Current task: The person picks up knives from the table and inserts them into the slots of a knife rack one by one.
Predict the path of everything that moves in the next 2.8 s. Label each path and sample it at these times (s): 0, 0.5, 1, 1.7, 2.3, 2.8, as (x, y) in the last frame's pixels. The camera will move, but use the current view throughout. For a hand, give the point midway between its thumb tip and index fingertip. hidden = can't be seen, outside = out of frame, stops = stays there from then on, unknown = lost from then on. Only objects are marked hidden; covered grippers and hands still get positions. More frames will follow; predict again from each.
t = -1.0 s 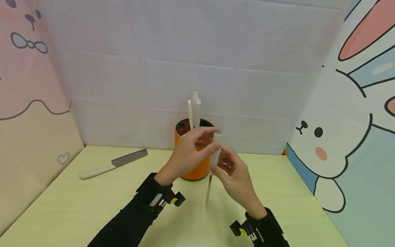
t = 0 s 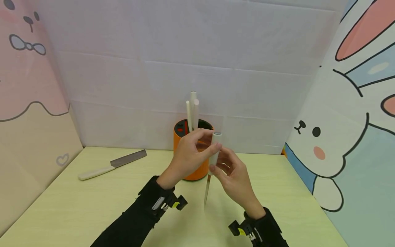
white-handled knife with metal end cap: (213, 163) (212, 162) (211, 160) (200, 144) (193, 121) (189, 98)
left hand: (218, 140) (217, 141) (217, 137) (204, 116) (195, 91) (193, 65)
right hand: (211, 158) (211, 158) (211, 157) (221, 164) (224, 165) (225, 165)

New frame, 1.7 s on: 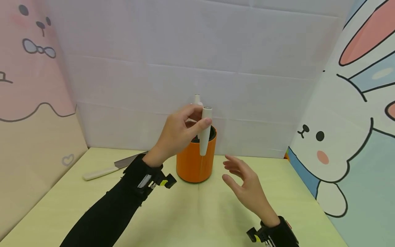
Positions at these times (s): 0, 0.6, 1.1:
white-handled knife with metal end cap: (204, 146) (197, 123) (193, 101)
left hand: (208, 118) (200, 94) (198, 69)

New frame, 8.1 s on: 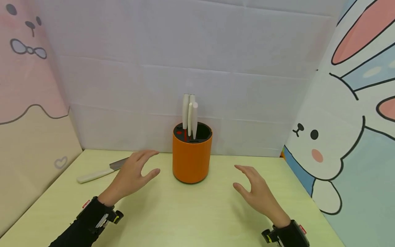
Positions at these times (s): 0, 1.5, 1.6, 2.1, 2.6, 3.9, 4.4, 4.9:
white-handled knife with rectangular blade: (112, 167) (112, 167) (112, 167) (112, 167) (113, 166) (116, 172) (120, 173) (131, 179)
left hand: (158, 162) (138, 168) (135, 168) (118, 170) (105, 174) (105, 181) (108, 182) (116, 188)
right hand: (234, 175) (231, 182) (231, 182) stops

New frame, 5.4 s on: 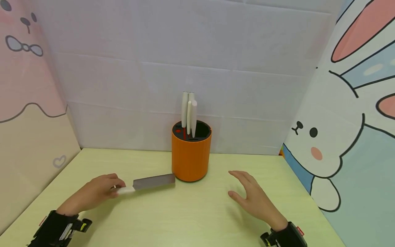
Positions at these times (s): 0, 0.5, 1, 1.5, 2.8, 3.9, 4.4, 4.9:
white-handled knife with rectangular blade: (136, 186) (146, 190) (161, 190) (183, 192) (208, 197) stops
left hand: (121, 193) (130, 197) (147, 196) (168, 196) (197, 199) (196, 200) (190, 181) (181, 176)
right hand: (228, 182) (228, 182) (226, 181) (218, 180) (216, 187) (216, 187) (210, 190) (198, 193)

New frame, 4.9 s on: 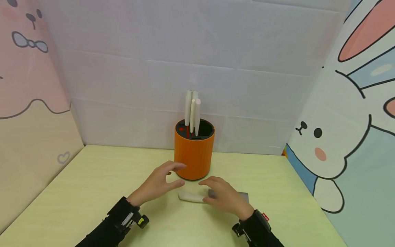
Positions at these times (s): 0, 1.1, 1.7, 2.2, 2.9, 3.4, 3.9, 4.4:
white-handled knife with rectangular blade: (210, 195) (213, 197) (214, 194) (207, 182) (216, 171) (216, 168) (212, 169) (211, 169)
right hand: (201, 192) (195, 198) (198, 192) (203, 182) (210, 167) (212, 161) stops

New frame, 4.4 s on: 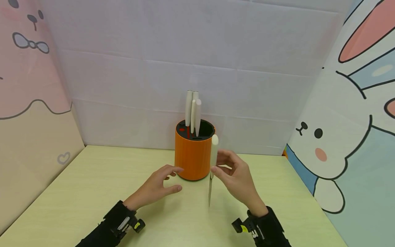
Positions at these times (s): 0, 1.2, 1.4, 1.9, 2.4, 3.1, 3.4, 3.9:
white-handled knife with rectangular blade: (212, 169) (210, 171) (210, 172) (209, 172) (209, 171) (202, 157) (196, 145) (193, 126)
left hand: (181, 180) (208, 149) (213, 145) (215, 144) (215, 144) (208, 124) (200, 110) (198, 83)
right hand: (213, 162) (211, 162) (211, 162) (211, 161) (211, 161) (214, 165) (219, 170) (222, 170)

